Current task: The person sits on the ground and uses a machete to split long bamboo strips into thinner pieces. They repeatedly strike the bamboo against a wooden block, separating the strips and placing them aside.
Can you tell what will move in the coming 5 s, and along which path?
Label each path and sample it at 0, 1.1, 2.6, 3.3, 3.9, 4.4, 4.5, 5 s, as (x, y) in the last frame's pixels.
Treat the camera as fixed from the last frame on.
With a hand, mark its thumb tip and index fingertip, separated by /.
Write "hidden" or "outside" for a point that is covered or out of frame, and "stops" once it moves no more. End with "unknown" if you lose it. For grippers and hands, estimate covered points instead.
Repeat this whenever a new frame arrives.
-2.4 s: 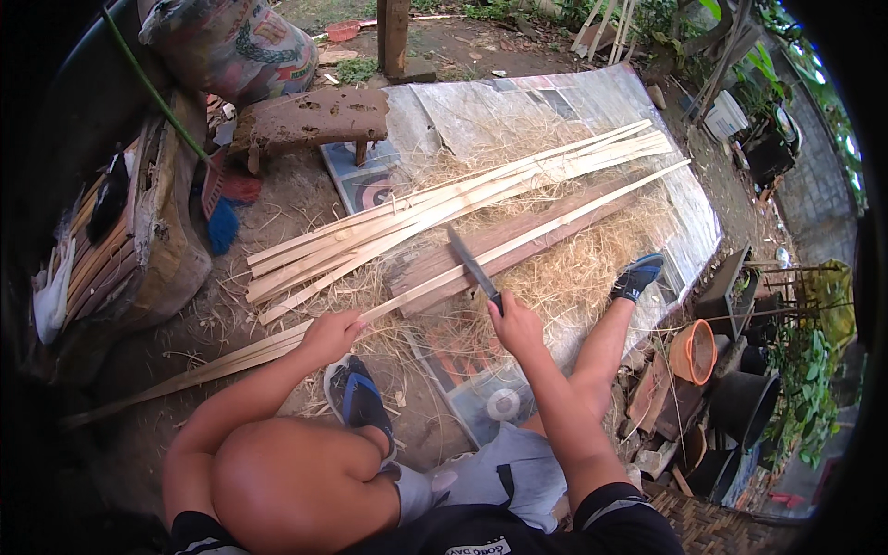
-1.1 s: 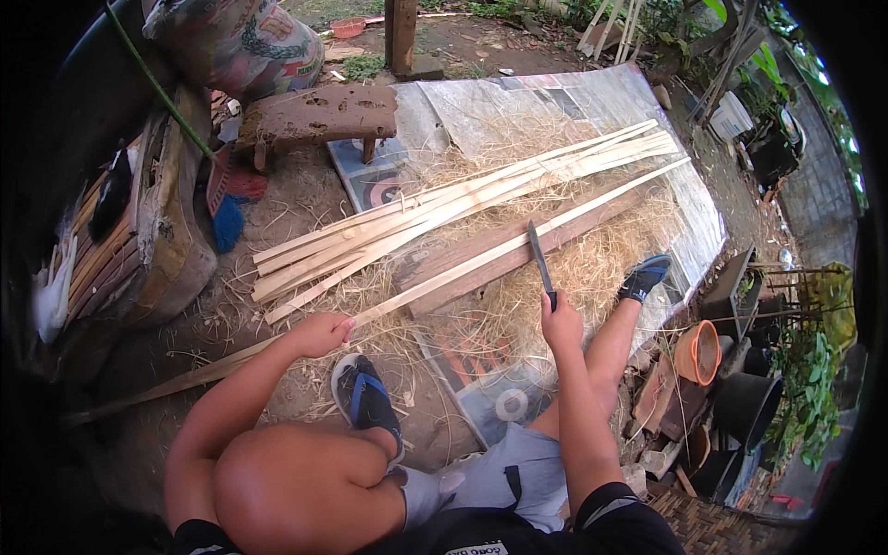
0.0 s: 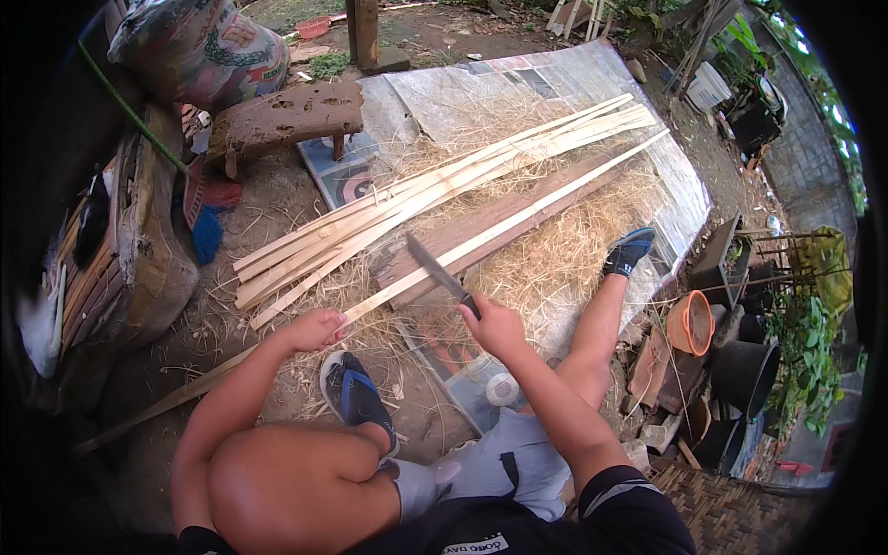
machete with black handle: (443, 275) (540, 241) (409, 308) (490, 251) (398, 315) (395, 311) (488, 247) (522, 245)
long thin bamboo strip: (433, 266) (420, 277) (416, 277) (411, 280) (397, 284) (393, 283) (383, 288) (384, 290)
left hand: (343, 317)/(338, 337) (321, 338)/(310, 336) (310, 336)/(307, 353) (336, 332)/(326, 330) (333, 322)/(319, 326) (317, 325)/(310, 344) (300, 332)/(294, 352) (328, 331)/(321, 334)
right hand: (470, 305)/(481, 296) (530, 271)/(544, 272) (457, 314)/(467, 298) (490, 292)/(501, 285) (447, 326)/(458, 307) (449, 319)/(460, 302) (485, 290)/(497, 281) (514, 279)/(526, 278)

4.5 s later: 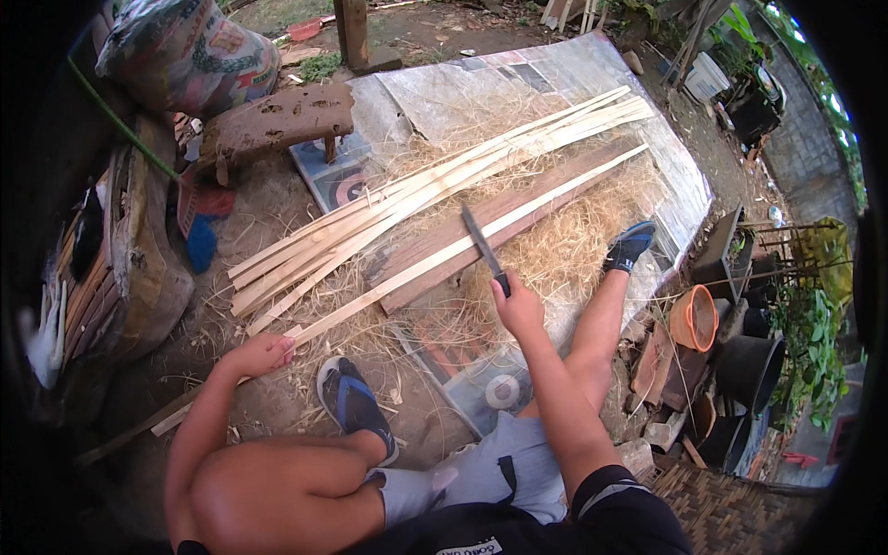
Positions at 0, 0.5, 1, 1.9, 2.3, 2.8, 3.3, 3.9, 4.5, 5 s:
machete with black handle: (484, 248) (519, 245) (446, 266) (487, 248) (483, 256) (433, 284) (392, 324) (523, 240) (517, 229) (518, 240)
long thin bamboo strip: (379, 293) (380, 294) (368, 299) (357, 309) (356, 312) (349, 319) (340, 321) (330, 324) (320, 335) (302, 341)
left hand: (297, 339)/(292, 359) (324, 337)/(317, 340) (339, 323)/(328, 332) (307, 343)/(301, 365) (302, 342)/(301, 357) (350, 327)/(336, 326) (338, 325)/(328, 338) (328, 333)/(314, 342) (316, 347)/(307, 367) (264, 364)/(263, 387)
right hand: (482, 293)/(494, 282) (512, 280)/(524, 279) (466, 304)/(476, 293) (481, 292)/(492, 280) (493, 294)/(504, 283) (463, 312)/(473, 298) (438, 332)/(448, 313) (509, 277)/(521, 273) (522, 263)/(532, 254) (516, 275)/(526, 268)

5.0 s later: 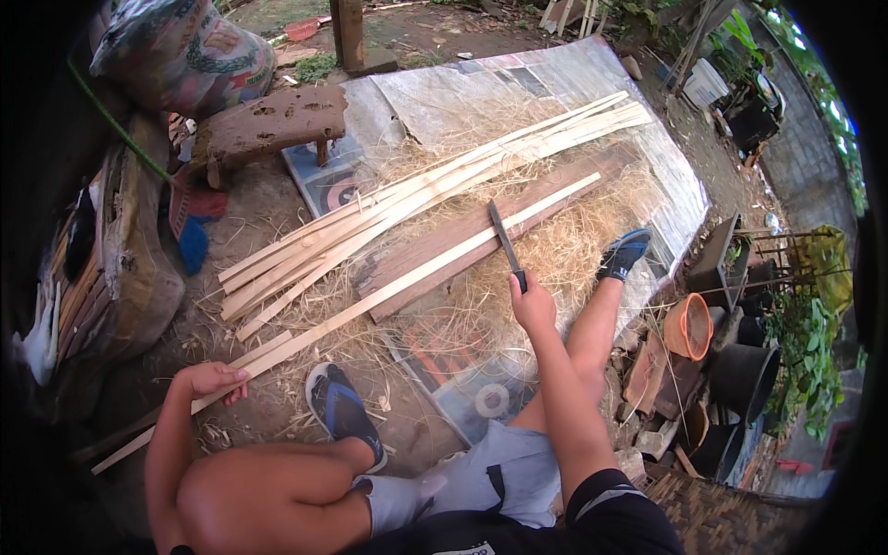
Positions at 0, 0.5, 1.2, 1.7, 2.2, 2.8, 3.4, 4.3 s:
machete with black handle: (508, 247) (483, 255) (374, 334) (407, 305) (385, 332) (462, 271) (529, 240) (504, 249)
long thin bamboo strip: (289, 348) (291, 361) (296, 354) (279, 364) (272, 365) (263, 368) stops
left hand: (251, 371)/(251, 394) (308, 347)/(301, 353) (330, 332)/(322, 346) (313, 334)/(306, 360) (308, 336)/(302, 361) (290, 342)/(283, 367) (319, 335)/(310, 342) (308, 341)/(303, 351)
right hand: (505, 283)/(516, 276) (489, 295)/(500, 287) (430, 336)/(439, 318) (429, 348)/(436, 326) (442, 335)/(452, 310) (482, 303)/(495, 288) (517, 276)/(528, 276) (504, 284)/(518, 283)

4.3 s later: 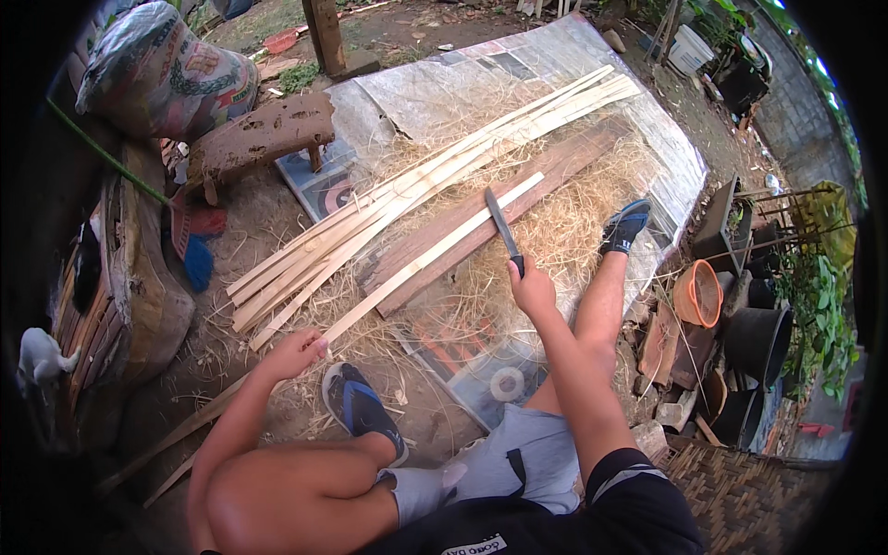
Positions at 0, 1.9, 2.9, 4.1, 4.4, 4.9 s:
machete with black handle: (505, 232) (459, 250) (426, 292) (395, 317) (400, 301) (449, 275)
long thin bamboo strip: (277, 376) (278, 376) (261, 407) (262, 387) (263, 392) (256, 387)
left hand: (320, 342)/(317, 352) (340, 329)/(334, 332) (316, 346)/(310, 373) (343, 331)/(333, 342) (345, 330)/(336, 348) (338, 326)/(331, 353)
right hand: (509, 266)/(522, 264) (474, 284)/(486, 269) (463, 308)/(476, 297) (442, 323)/(451, 304) (446, 309)/(458, 294) (456, 315)/(470, 303)

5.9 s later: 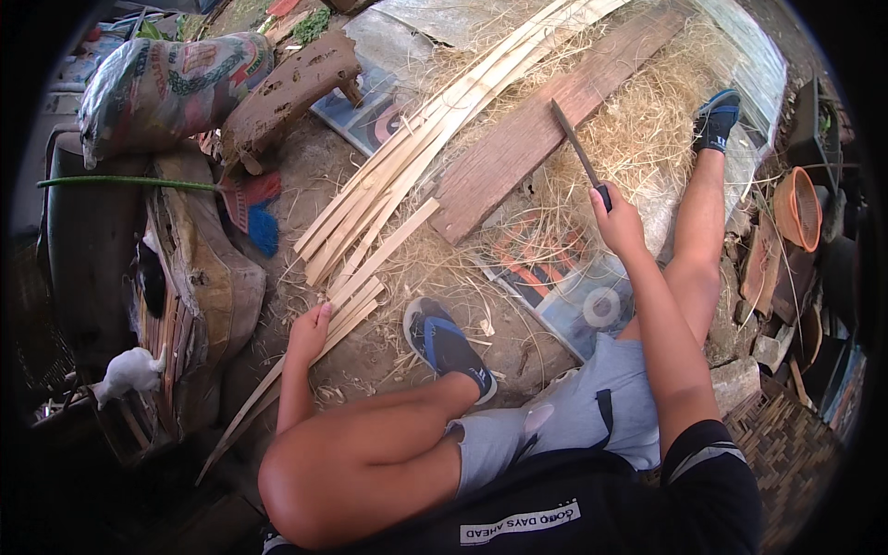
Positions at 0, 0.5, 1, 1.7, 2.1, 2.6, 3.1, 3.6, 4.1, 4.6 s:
machete with black handle: (581, 155) (582, 152) (585, 152) (582, 152) (529, 174) (468, 209) (496, 207) (526, 168) (517, 185) (493, 207)
long thin bamboo strip: (277, 368) (300, 362) (300, 362) hidden hidden hidden hidden hidden hidden hidden
long thin bamboo strip: (430, 155) (430, 155) (394, 147) (557, 47) (564, 102) (563, 102) (571, 109) stops
left hand: (327, 309)/(325, 313) (297, 335)/(294, 339) (348, 271)/(336, 263) (416, 204)/(413, 219) (440, 235)/(425, 238) (553, 127)/(529, 115) (572, 117)/(550, 108) (563, 118)/(559, 115) (560, 119)/(557, 118) (567, 108)/(558, 118)
right hand: (591, 192)/(599, 187) (592, 191)/(600, 183) (594, 191)/(601, 181) (582, 200)/(598, 189) (543, 230)/(548, 201) (501, 273)/(501, 246) (508, 305)/(502, 279) (532, 260)/(534, 238) (513, 291)/(510, 272) (511, 273)/(513, 242)

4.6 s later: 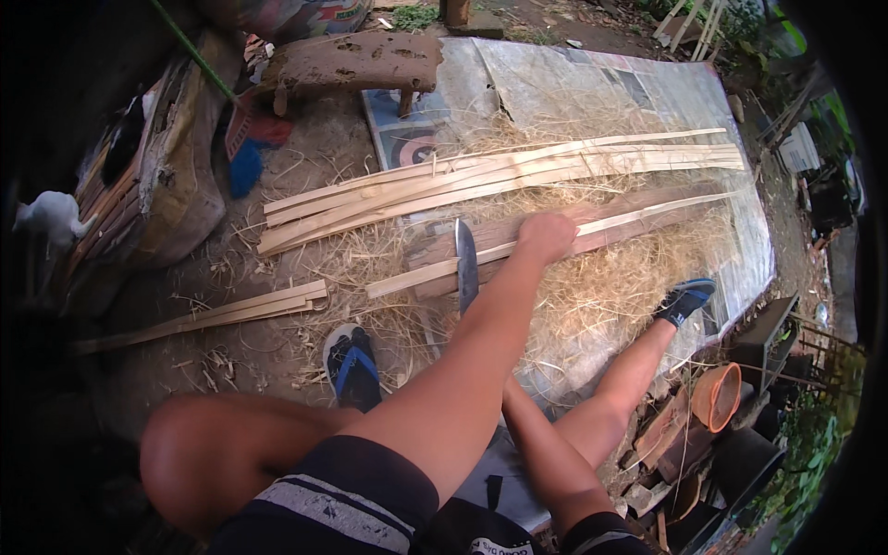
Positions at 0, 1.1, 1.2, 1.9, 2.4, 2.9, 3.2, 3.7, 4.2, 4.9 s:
machete with black handle: (468, 280) (448, 302) (455, 293) (478, 263) (406, 305) (439, 285) (432, 292) (416, 291) (432, 287) (441, 280)
right hand: (452, 345)/(467, 319) (462, 357)/(471, 334) (451, 359)/(461, 338) (466, 332)/(470, 313) (430, 348)/(432, 331) (404, 364)/(403, 344) (402, 350)/(410, 344) (401, 339)/(409, 340) (439, 346)/(447, 321) (426, 335)/(433, 335)

